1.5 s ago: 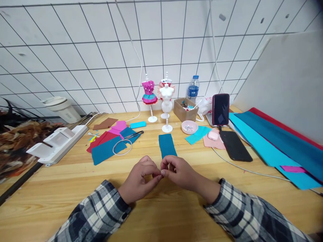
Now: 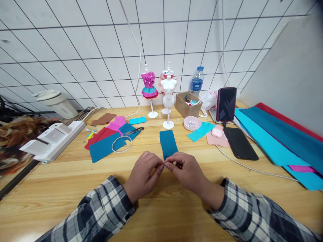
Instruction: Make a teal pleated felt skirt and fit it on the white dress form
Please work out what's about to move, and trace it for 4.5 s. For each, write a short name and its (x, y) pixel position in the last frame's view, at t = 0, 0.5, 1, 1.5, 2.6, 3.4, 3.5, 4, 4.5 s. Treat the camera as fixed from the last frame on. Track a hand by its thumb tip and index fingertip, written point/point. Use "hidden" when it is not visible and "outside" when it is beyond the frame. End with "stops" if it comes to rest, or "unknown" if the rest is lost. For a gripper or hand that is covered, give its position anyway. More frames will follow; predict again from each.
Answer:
left hand: (162, 164)/(162, 169) (161, 162)/(164, 166) (163, 163)/(166, 165) (163, 165)/(164, 169) (162, 165)/(163, 171) (163, 167)/(163, 173) (163, 167)/(163, 173) (162, 168)/(165, 172) (163, 170)/(169, 172)
right hand: (166, 164)/(163, 166) (166, 165)/(161, 163) (167, 162)/(164, 162) (168, 167)/(163, 168) (167, 165)/(165, 166) (167, 166)/(165, 168) (167, 166)/(165, 167) (166, 165)/(166, 167) (173, 153)/(178, 153)

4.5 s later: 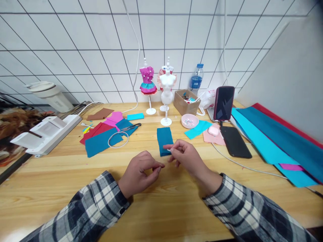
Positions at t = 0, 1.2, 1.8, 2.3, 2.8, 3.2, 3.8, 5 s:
left hand: (158, 167)/(165, 168) (162, 167)/(168, 167) (160, 166)/(166, 166) (161, 164)/(164, 166) (167, 172)/(172, 156) (195, 185)/(187, 169) (196, 179)/(189, 167) (166, 155)/(165, 157)
right hand: (169, 150)/(174, 151) (194, 95)/(193, 93) (164, 162)/(160, 159) (162, 162)/(161, 163) (187, 146)/(186, 148) (193, 148)/(190, 149) (192, 151)/(198, 146) (174, 156)/(172, 154)

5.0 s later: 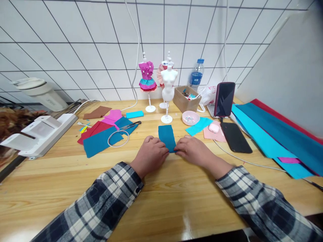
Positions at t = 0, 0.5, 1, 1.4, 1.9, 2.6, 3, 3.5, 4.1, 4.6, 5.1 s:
small teal felt rectangle: (167, 138) (169, 150) (166, 174) (178, 171) (171, 172) (168, 169) (170, 167) (171, 168) (170, 167) (168, 165) (170, 140)
left hand: (169, 152)/(167, 154) (158, 137)/(159, 139) (162, 142)/(168, 149) (163, 148)/(164, 159) (169, 150)/(168, 150) (166, 148)/(166, 148) (165, 147)/(165, 147) (163, 147)/(164, 149) (162, 151)/(164, 152) (168, 146)/(166, 145) (164, 138)/(160, 126)
right hand: (176, 153)/(174, 151) (184, 165)/(182, 163) (174, 163)/(173, 159) (178, 152)/(178, 150) (175, 150)/(173, 150) (173, 146)/(171, 146) (175, 145)/(173, 146) (174, 146)/(173, 147) (175, 143)/(172, 144) (170, 144)/(170, 144) (182, 130)/(179, 130)

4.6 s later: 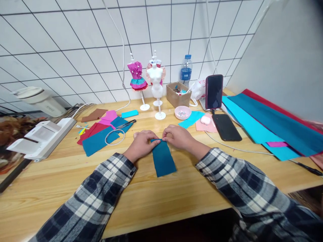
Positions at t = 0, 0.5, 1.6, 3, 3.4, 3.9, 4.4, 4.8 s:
small teal felt rectangle: (163, 159) (162, 135) (161, 136) (167, 135) stops
left hand: (161, 140)/(160, 140) (157, 133)/(152, 122) (162, 147)/(162, 151) (163, 144)/(163, 145) (163, 144)/(163, 144) (166, 146)/(166, 141) (167, 148)/(165, 146) (169, 151)/(166, 148)
right hand: (163, 139)/(163, 138) (171, 124)/(169, 124) (171, 146)/(170, 146) (172, 147)/(173, 148) (172, 145)/(174, 143) (172, 146)/(171, 147) (173, 144)/(171, 142) (172, 147)/(171, 149)

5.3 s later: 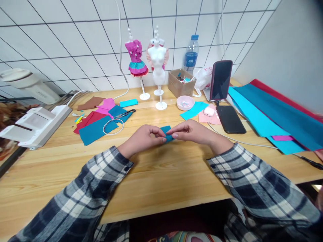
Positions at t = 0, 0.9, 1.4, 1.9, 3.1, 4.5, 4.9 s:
small teal felt rectangle: (167, 133) (166, 150) (167, 148) (167, 144) (169, 146) (169, 146) (170, 149)
left hand: (167, 142)/(165, 142) (163, 138)/(162, 138) (164, 133)/(163, 135) (163, 132)/(164, 134) (165, 131)/(166, 132) (168, 131)/(167, 132) (165, 132)/(165, 132)
right hand: (172, 135)/(167, 135) (168, 135)/(167, 134) (168, 132)/(166, 132) (198, 128)/(196, 129) (172, 131)/(170, 132) (172, 129)/(169, 127) (172, 131)/(171, 131)

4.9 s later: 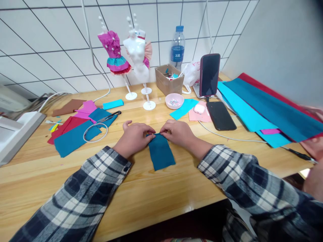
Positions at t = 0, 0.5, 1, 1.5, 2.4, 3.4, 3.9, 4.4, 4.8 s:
small teal felt rectangle: (161, 153) (162, 153) (160, 152) (163, 155) (153, 146) (154, 134) stops
left hand: (154, 135)/(155, 134) (148, 138)/(155, 142) (148, 138)/(155, 140) (158, 137)/(156, 137) (149, 131)/(149, 132) (151, 142)/(151, 144) (157, 149)/(152, 142) (153, 145)/(152, 148) (150, 143)/(149, 145)
right hand: (162, 133)/(161, 133) (168, 137)/(164, 139) (158, 132)/(160, 132) (162, 136)/(164, 135) (154, 128)/(152, 129) (159, 141)/(158, 142) (161, 143)/(159, 144) (160, 145)/(158, 141) (160, 143)/(161, 143)

